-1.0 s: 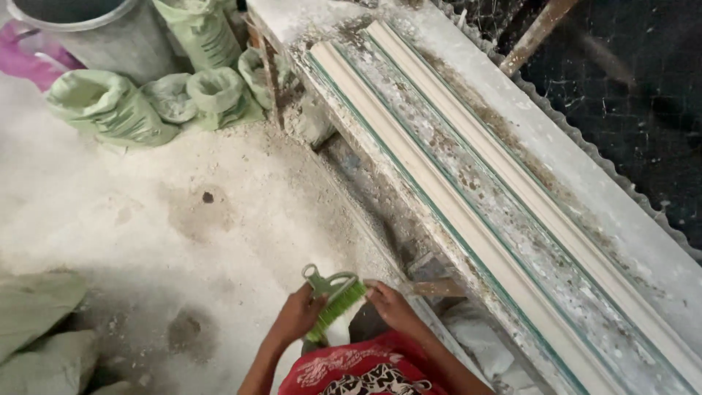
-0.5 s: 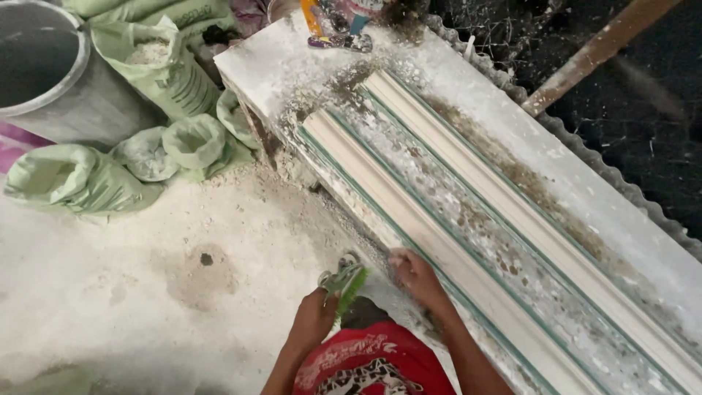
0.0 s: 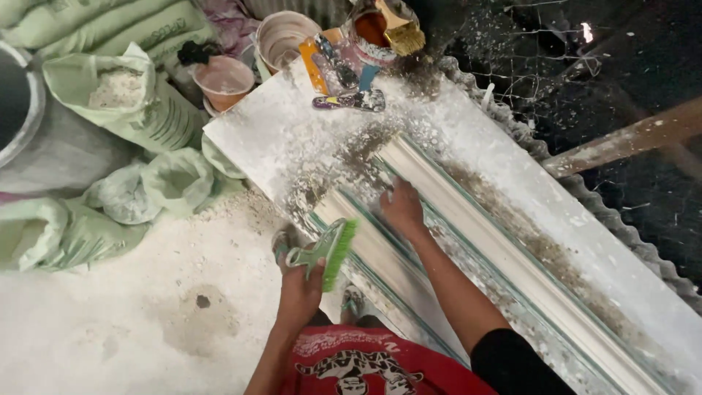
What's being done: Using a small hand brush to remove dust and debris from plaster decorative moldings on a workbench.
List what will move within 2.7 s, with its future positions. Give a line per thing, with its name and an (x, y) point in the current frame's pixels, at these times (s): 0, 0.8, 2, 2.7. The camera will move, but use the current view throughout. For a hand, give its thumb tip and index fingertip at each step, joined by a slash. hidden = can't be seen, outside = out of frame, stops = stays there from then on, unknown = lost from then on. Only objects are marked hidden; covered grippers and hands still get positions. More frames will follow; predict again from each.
green hand brush: (327, 250) (295, 154) (275, 129) (302, 117)
left hand: (322, 267)/(327, 272) (289, 157)/(290, 147) (270, 129)/(266, 139) (291, 117)/(269, 134)
right hand: (386, 197)/(394, 182) (371, 185)/(377, 167) (385, 212)/(388, 199) (387, 215)/(387, 214)

